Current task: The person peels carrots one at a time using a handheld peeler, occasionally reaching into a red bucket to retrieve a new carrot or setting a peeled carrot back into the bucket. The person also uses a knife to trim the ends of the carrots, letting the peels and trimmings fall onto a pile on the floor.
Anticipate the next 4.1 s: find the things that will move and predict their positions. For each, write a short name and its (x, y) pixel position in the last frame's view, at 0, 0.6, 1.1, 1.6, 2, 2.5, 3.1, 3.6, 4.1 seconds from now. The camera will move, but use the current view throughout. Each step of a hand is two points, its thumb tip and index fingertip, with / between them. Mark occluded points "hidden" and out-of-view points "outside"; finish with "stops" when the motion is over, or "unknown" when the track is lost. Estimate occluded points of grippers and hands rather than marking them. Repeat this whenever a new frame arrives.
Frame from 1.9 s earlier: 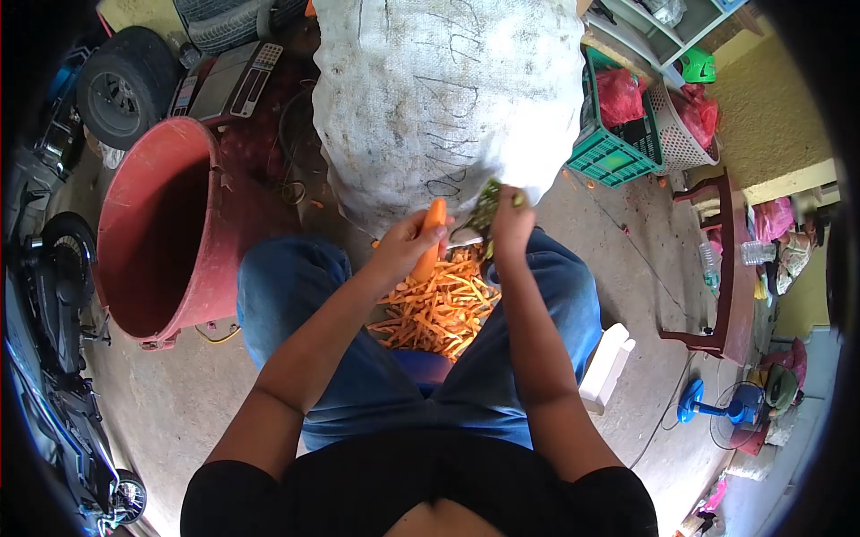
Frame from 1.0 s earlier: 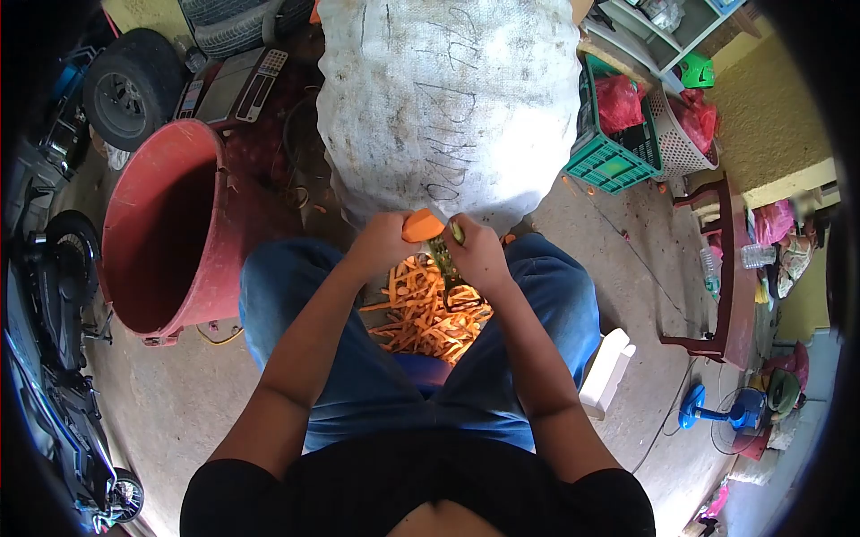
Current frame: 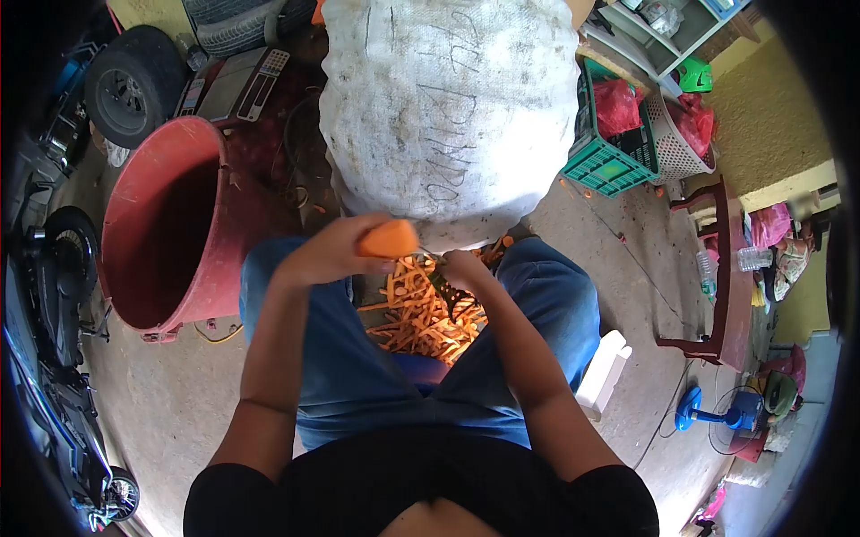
long tapered carrot: hidden hidden hidden hidden hidden outside (342, 128) (411, 221) (417, 238)
green grater-peeler: (445, 289) (467, 276) (444, 296) (447, 285) (449, 275) (451, 273) (475, 274) (473, 236) (460, 214)
small green-handled knife: (434, 256) (456, 236) (424, 266) (425, 257) (427, 249) (431, 245) (468, 235) (500, 190) (508, 184)
left hand: (396, 268)/(399, 233) (207, 264)/(212, 270) outside unknown
right hand: (438, 266)/(446, 265) (459, 248)/(464, 245) (429, 275)/(435, 269) unknown

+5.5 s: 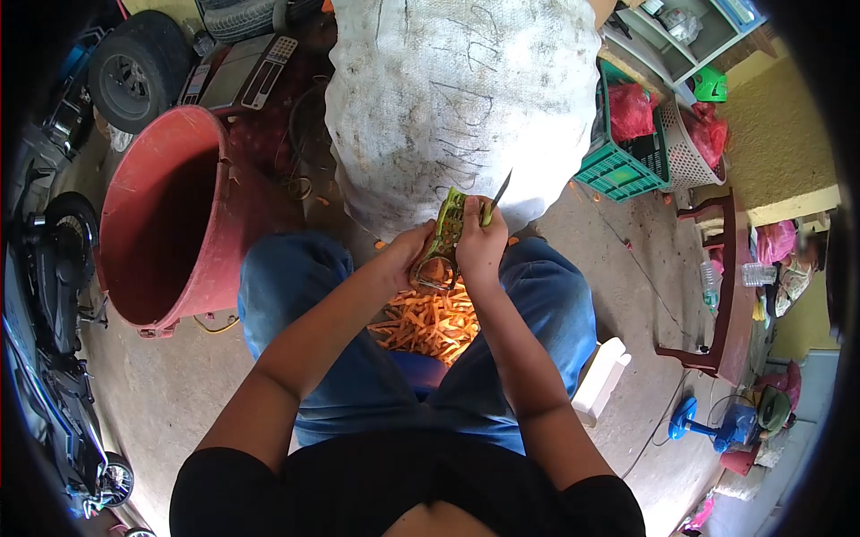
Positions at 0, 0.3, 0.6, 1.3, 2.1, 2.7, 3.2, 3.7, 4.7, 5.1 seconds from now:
green grater-peeler: (442, 239) (442, 236) (444, 234) (447, 232) (442, 237) (479, 215) (498, 207) (440, 237) (478, 213) (468, 222)
small green-handled knife: (496, 200) (485, 200) (487, 192) (492, 193) (492, 197) (534, 189) (541, 191) (492, 197) (519, 193) (522, 191)
left hand: (432, 219)/(456, 232) (433, 216)/(455, 233) (430, 215)/(453, 231) (428, 217)/(452, 228) (437, 224)/(455, 238) (437, 225)/(455, 240) (444, 239)/(456, 262) (434, 216)/(452, 234) (442, 235)/(456, 258) (438, 220)/(455, 240)
right hand: (471, 198)/(465, 205) (469, 195)/(467, 205) (466, 192)/(461, 203) (470, 193)/(464, 203) (468, 195)/(460, 203) (511, 187)/(499, 195) (525, 184)/(520, 187) (467, 195)/(458, 202) (508, 186)/(505, 190) (501, 187)/(489, 195)

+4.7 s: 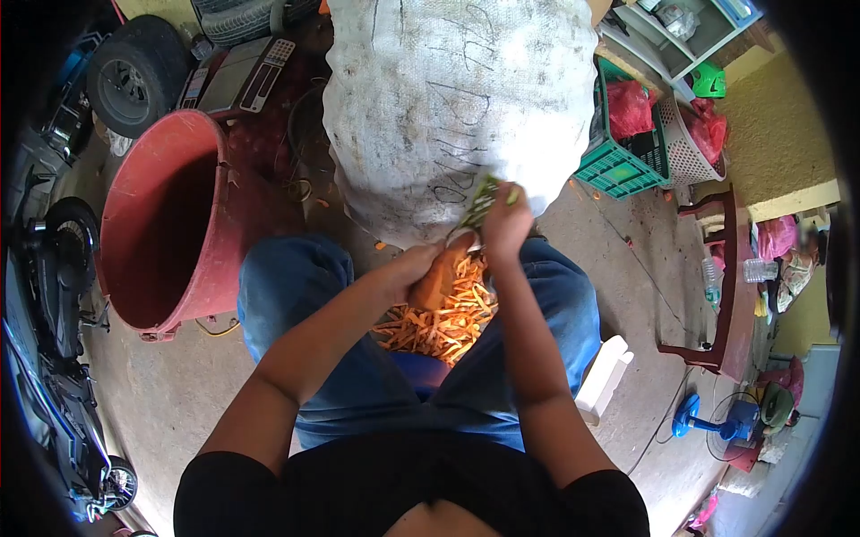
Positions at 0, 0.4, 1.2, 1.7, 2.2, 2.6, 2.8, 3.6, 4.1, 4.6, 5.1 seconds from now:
long tapered carrot: (439, 274) (429, 250) (432, 264) (439, 258) (428, 239) (434, 255) (433, 258) (434, 242) (441, 260) (433, 237) (445, 281)
green grater-peeler: (477, 212) (467, 222) (440, 236) (524, 207) (474, 220) (444, 231) (444, 232) (464, 222) (463, 219) (464, 220) (516, 206)
small green-handled knife: (517, 192) (521, 190) (483, 197) (564, 196) (526, 192) (500, 196) (496, 200) (518, 193) (510, 194) (520, 190) (560, 191)
left hand: (441, 235)/(455, 258) (437, 220)/(455, 240) (436, 226)/(451, 238) (442, 228)/(458, 249) (429, 209)/(446, 223) (432, 215)/(456, 225) (432, 216)/(456, 228) (438, 214)/(457, 231) (448, 225)/(467, 239) (438, 211)/(455, 226) (456, 245)/(465, 273)
right hand: (506, 186)/(504, 190) (499, 186)/(487, 195) (462, 197)/(458, 204) (554, 188)/(549, 194) (505, 188)/(491, 192) (472, 192)/(462, 198) (470, 195)/(466, 202) (494, 185)/(483, 193) (496, 188)/(490, 193) (495, 185)/(483, 193) (544, 181)/(533, 189)

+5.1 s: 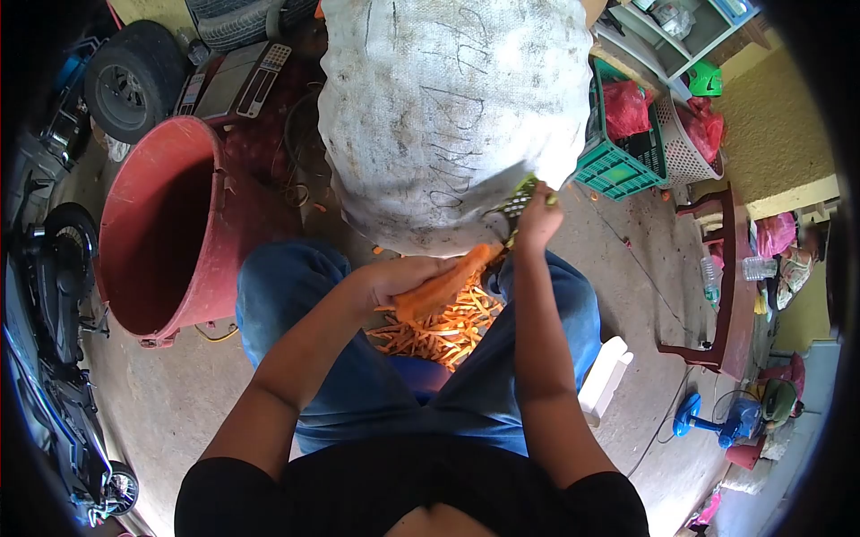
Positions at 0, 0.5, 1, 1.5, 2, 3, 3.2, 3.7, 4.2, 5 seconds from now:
long tapered carrot: (441, 286) (432, 248) (453, 293) (434, 247) (434, 261) (432, 247) (435, 261) (448, 279) (433, 252) (447, 279)
green grater-peeler: (512, 209) (442, 236) (532, 207) (483, 224) (444, 241) (444, 240) (444, 240) (521, 207) (476, 227) (532, 204)
small green-handled knife: (556, 193) (489, 200) (582, 194) (537, 204) (491, 205) (498, 206) (493, 205) (567, 195) (532, 202) (578, 197)
left hand: (451, 250)/(461, 278) (429, 219)/(451, 232) (459, 263)/(465, 286) (434, 222)/(449, 239) (438, 228)/(459, 237) (433, 223)/(456, 233) (435, 225)/(457, 235) (452, 249)/(470, 268) (434, 231)/(455, 244) (451, 252)/(463, 266)
right hand: (540, 183)/(528, 192) (468, 195)/(462, 203) (561, 183)/(550, 190) (512, 197)/(501, 202) (476, 200)/(470, 207) (476, 201)/(466, 208) (473, 202)/(467, 209) (551, 185)/(542, 192) (507, 197)/(496, 203) (561, 182)/(552, 187)

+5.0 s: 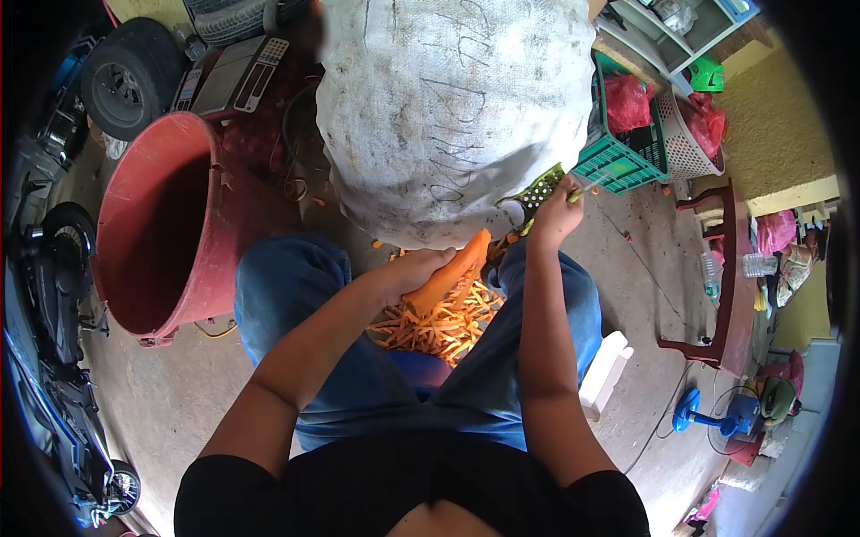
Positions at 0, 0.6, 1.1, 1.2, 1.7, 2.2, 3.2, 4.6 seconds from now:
long tapered carrot: (447, 274) (429, 227) (447, 253) (443, 245) (434, 222) (434, 233) (434, 231) (319, 210)
green grater-peeler: (533, 199) (468, 271) (468, 284) (448, 286) (454, 263) (460, 267) (452, 261) (528, 264)
small green-handled knife: (580, 192) (470, 226) (474, 213) (475, 211) (479, 198) (467, 224) (460, 230) (551, 208)
left hand: (452, 247)/(464, 261) (439, 234)/(421, 230) (463, 265)/(458, 253) (463, 259)/(464, 244) (419, 233)/(419, 213) (437, 262)/(434, 235) (431, 256)/(430, 232) (310, 205)/(320, 186)
right hand: (563, 176)/(554, 182) (462, 231)/(474, 236) (451, 242)/(453, 238) (434, 247)/(429, 238) (455, 223)/(447, 216) (457, 230)/(464, 228) (457, 240)/(464, 233) (527, 220)/(517, 230)

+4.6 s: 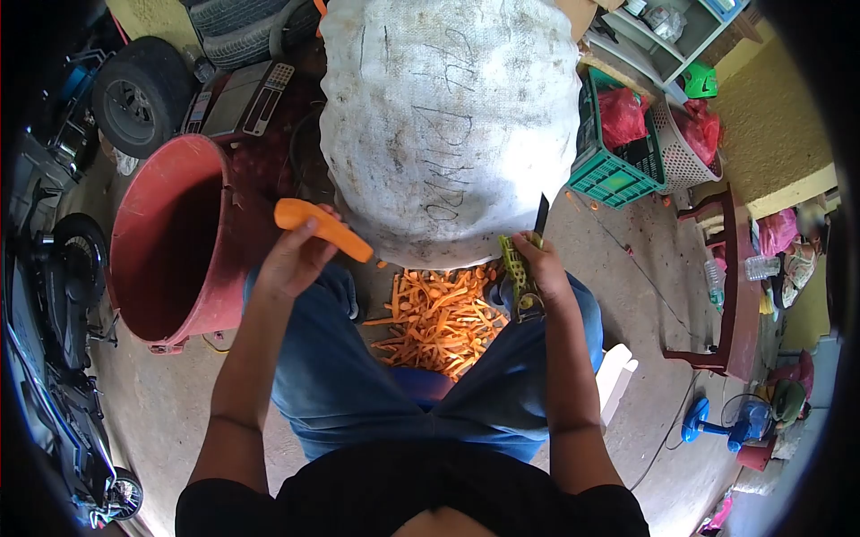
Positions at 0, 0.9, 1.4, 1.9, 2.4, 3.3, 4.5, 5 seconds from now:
thick carrot: hidden hidden hidden hidden hidden outside (438, 294) (442, 282)
green grater-peeler: (519, 277) (533, 252) (533, 247) (527, 248) (524, 245) (524, 248) (446, 271) (500, 237)
small green-handled knife: (539, 223) (568, 212) (564, 212) (554, 213) (551, 208) (552, 203) (497, 233) (550, 221)
left hand: (313, 224)/(322, 207) outside (450, 2)/outside outside outside outside (433, 257)/(459, 267) (444, 260)/(462, 280)
right hand: (516, 235)/(507, 245) (547, 216)/(537, 222) (547, 213)/(539, 219) (540, 213)/(531, 221) (536, 212)/(528, 220) (535, 207)/(529, 216) (473, 233)/(469, 239) (528, 215)/(517, 225)

